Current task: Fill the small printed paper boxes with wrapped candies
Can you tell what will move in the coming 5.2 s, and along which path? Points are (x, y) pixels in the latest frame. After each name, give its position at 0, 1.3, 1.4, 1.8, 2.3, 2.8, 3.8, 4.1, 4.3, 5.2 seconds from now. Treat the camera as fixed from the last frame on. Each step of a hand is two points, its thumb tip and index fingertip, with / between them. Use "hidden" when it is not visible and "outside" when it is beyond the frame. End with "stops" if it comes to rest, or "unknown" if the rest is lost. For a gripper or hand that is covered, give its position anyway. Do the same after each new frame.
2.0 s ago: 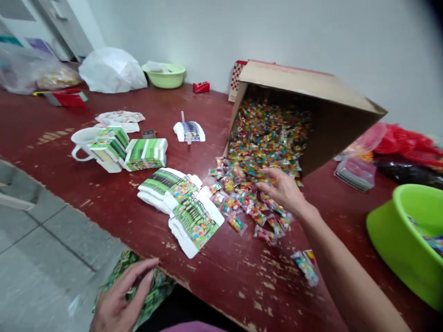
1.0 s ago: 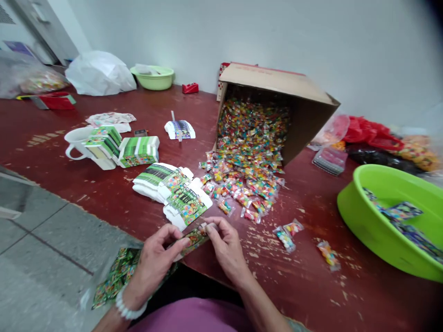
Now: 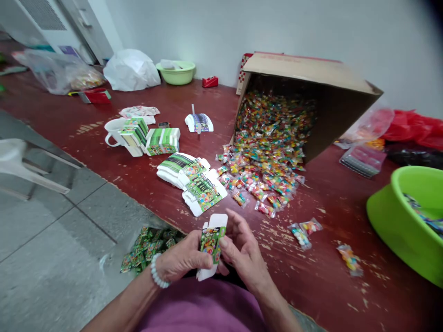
green printed paper box: (211, 244) (217, 252) (220, 253) (217, 247) (218, 234) (216, 228) (214, 250) (212, 252) (215, 252) (217, 252)
right hand: (222, 238)/(227, 212) (226, 259)/(228, 258) (228, 258)/(230, 262) (227, 266)/(225, 259) (229, 229)/(229, 237) (226, 229)/(227, 217) (226, 229)/(227, 231) (225, 233)/(224, 237) (224, 231)/(225, 235) (236, 231)/(233, 229)

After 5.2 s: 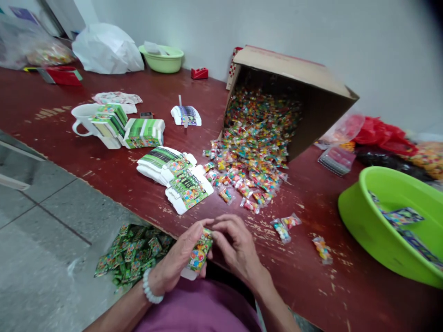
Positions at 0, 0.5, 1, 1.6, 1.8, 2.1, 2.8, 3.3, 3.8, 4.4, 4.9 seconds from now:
green printed paper box: (199, 252) (195, 247) (193, 250) (195, 247) (196, 248) (195, 249) (192, 246) (192, 246) (191, 244) (193, 245) (207, 247)
wrapped candy packet, mostly blue: (281, 231) (281, 231) (281, 231) (281, 231) (281, 231) (281, 231) (281, 231) (281, 231) (292, 228) (301, 236) (307, 242)
wrapped candy packet, red and yellow: (291, 220) (291, 220) (291, 220) (291, 220) (291, 220) (291, 220) (291, 220) (291, 220) (291, 220) (318, 226) (314, 232)
wrapped candy packet, mostly pink: (250, 207) (260, 224) hidden hidden hidden hidden hidden hidden (274, 235) (294, 243) (296, 247)
wrapped multicolored candy packet: hidden hidden hidden (255, 201) (255, 201) (253, 204) (256, 217) (255, 219) stops
left hand: (203, 228)/(212, 221) (205, 235)/(203, 229) (203, 240)/(197, 225) (201, 239)/(195, 226) (203, 239)/(196, 227) (200, 241)/(193, 229) (196, 238)/(189, 226) (196, 238)/(189, 225) (196, 238)/(187, 222) (195, 236)/(186, 224) (203, 241)/(194, 232)
right hand: (220, 230)/(216, 227) (266, 235)/(258, 227) (263, 216)/(255, 209) (266, 221)/(258, 215) (265, 213)/(262, 207) (256, 209)/(257, 205) (261, 231)/(258, 222) (266, 238)/(257, 224) (293, 247)/(292, 235) (295, 237)/(294, 224) (223, 247)/(220, 242)

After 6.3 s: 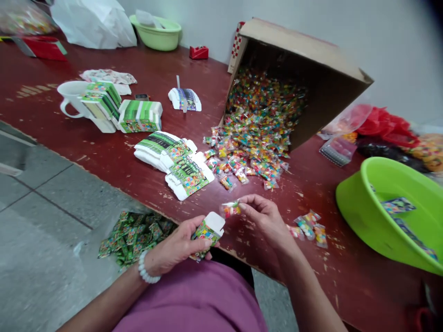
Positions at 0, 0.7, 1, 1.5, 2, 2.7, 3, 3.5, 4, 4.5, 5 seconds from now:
green printed paper box: (207, 234) (199, 240) (194, 239) (194, 234) (191, 234) (193, 240) (193, 242) (185, 236) (160, 250) hidden hidden
wrapped candy packet, orange and teal: hidden hidden hidden hidden hidden hidden hidden hidden hidden (229, 183) (274, 192)
left hand: (217, 242)/(220, 233) (204, 217)/(215, 229) (202, 217)/(206, 223) (203, 214)/(205, 209) (200, 215)/(202, 208) (203, 214)/(209, 210) (199, 213)/(212, 214) (192, 212)/(200, 203) (162, 218)/(175, 220) (121, 228)/(119, 217) (188, 188)/(183, 179)
right hand: (240, 204)/(239, 206) (220, 227)/(214, 222) (209, 230)/(209, 224) (205, 225)/(207, 220) (202, 224)/(200, 228) (201, 227)/(201, 228) (200, 224)/(203, 230) (177, 256)/(190, 214) (159, 263)/(164, 220) (223, 185)/(228, 183) (273, 198)/(275, 194)

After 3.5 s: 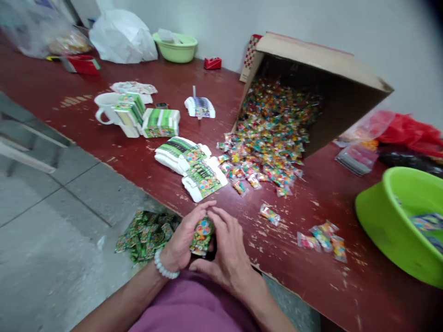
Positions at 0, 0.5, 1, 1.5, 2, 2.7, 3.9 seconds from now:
green printed paper box: (202, 235) (179, 246) hidden hidden hidden hidden hidden
green printed paper box: (204, 179) (204, 179) (204, 179) (206, 179) (209, 180) (221, 240) (218, 238)
wrapped candy packet, orange and teal: hidden hidden (241, 187) (287, 199) (318, 214) stops
left hand: (209, 213)/(216, 205) (182, 217)/(192, 220) (143, 224)/(141, 213) (204, 190)/(199, 182) (211, 184)/(201, 182) (228, 248)/(238, 247) (231, 237)/(226, 244)
right hand: (194, 254)/(207, 215) (178, 259)/(183, 219) (236, 189)/(241, 187) (287, 205)/(288, 200) (312, 227)/(311, 218) (236, 229)/(231, 223) (234, 240)/(234, 235)

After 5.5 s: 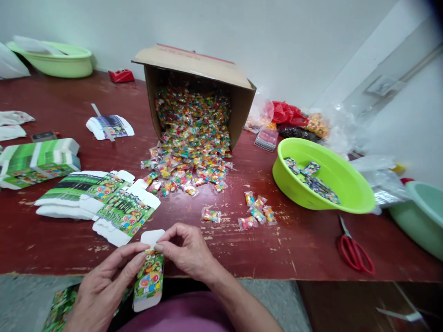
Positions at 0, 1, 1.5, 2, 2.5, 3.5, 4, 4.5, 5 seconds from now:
green printed paper box: (150, 273) (135, 283) (129, 286) (124, 286) (140, 276) (148, 278) (148, 285) (144, 294) (146, 292)
wrapped multicolored candy packet: (211, 215) (211, 215) (211, 215) (211, 215) (206, 217) (183, 239) (184, 241) stops
right hand: (156, 246)/(159, 242) (142, 257)/(145, 256) (134, 258)/(145, 259) (127, 278)/(125, 267) (194, 225)/(191, 215) (183, 240)/(178, 234) (176, 250)/(178, 242) (178, 252)/(176, 245) (179, 251)/(178, 248)

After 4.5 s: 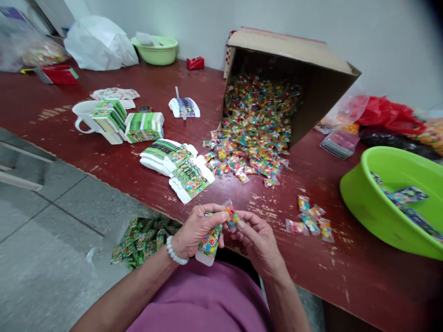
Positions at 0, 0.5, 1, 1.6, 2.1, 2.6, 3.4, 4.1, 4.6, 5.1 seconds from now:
green printed paper box: (209, 239) (210, 239) (210, 242) (208, 245) (208, 247) (210, 247) (194, 257) (182, 231) (206, 205) (202, 209)
wrapped multicolored candy packet: (231, 217) (231, 216) (230, 218) (227, 221) (230, 222) (234, 221) hidden hidden (276, 227) (276, 227)
wrapped candy packet, yellow and pink: hidden hidden hidden hidden hidden hidden hidden (246, 185) (229, 206) (223, 215)
left hand: (232, 215)/(232, 217) (234, 217)/(233, 221) (238, 226)/(235, 224) (236, 225)/(230, 227) (235, 228)/(232, 228) (236, 228)/(235, 228) (203, 236)/(204, 229) (186, 231)/(194, 222) (225, 203)/(218, 200) (222, 209)/(214, 202)
right hand: (238, 220)/(233, 215) (238, 220)/(233, 217) (238, 220)/(234, 218) (235, 226)/(231, 222) (234, 223)/(235, 223) (237, 222)/(238, 224) (270, 203)/(267, 199) (247, 183)/(249, 185) (235, 208)/(235, 203) (227, 212)/(224, 215)

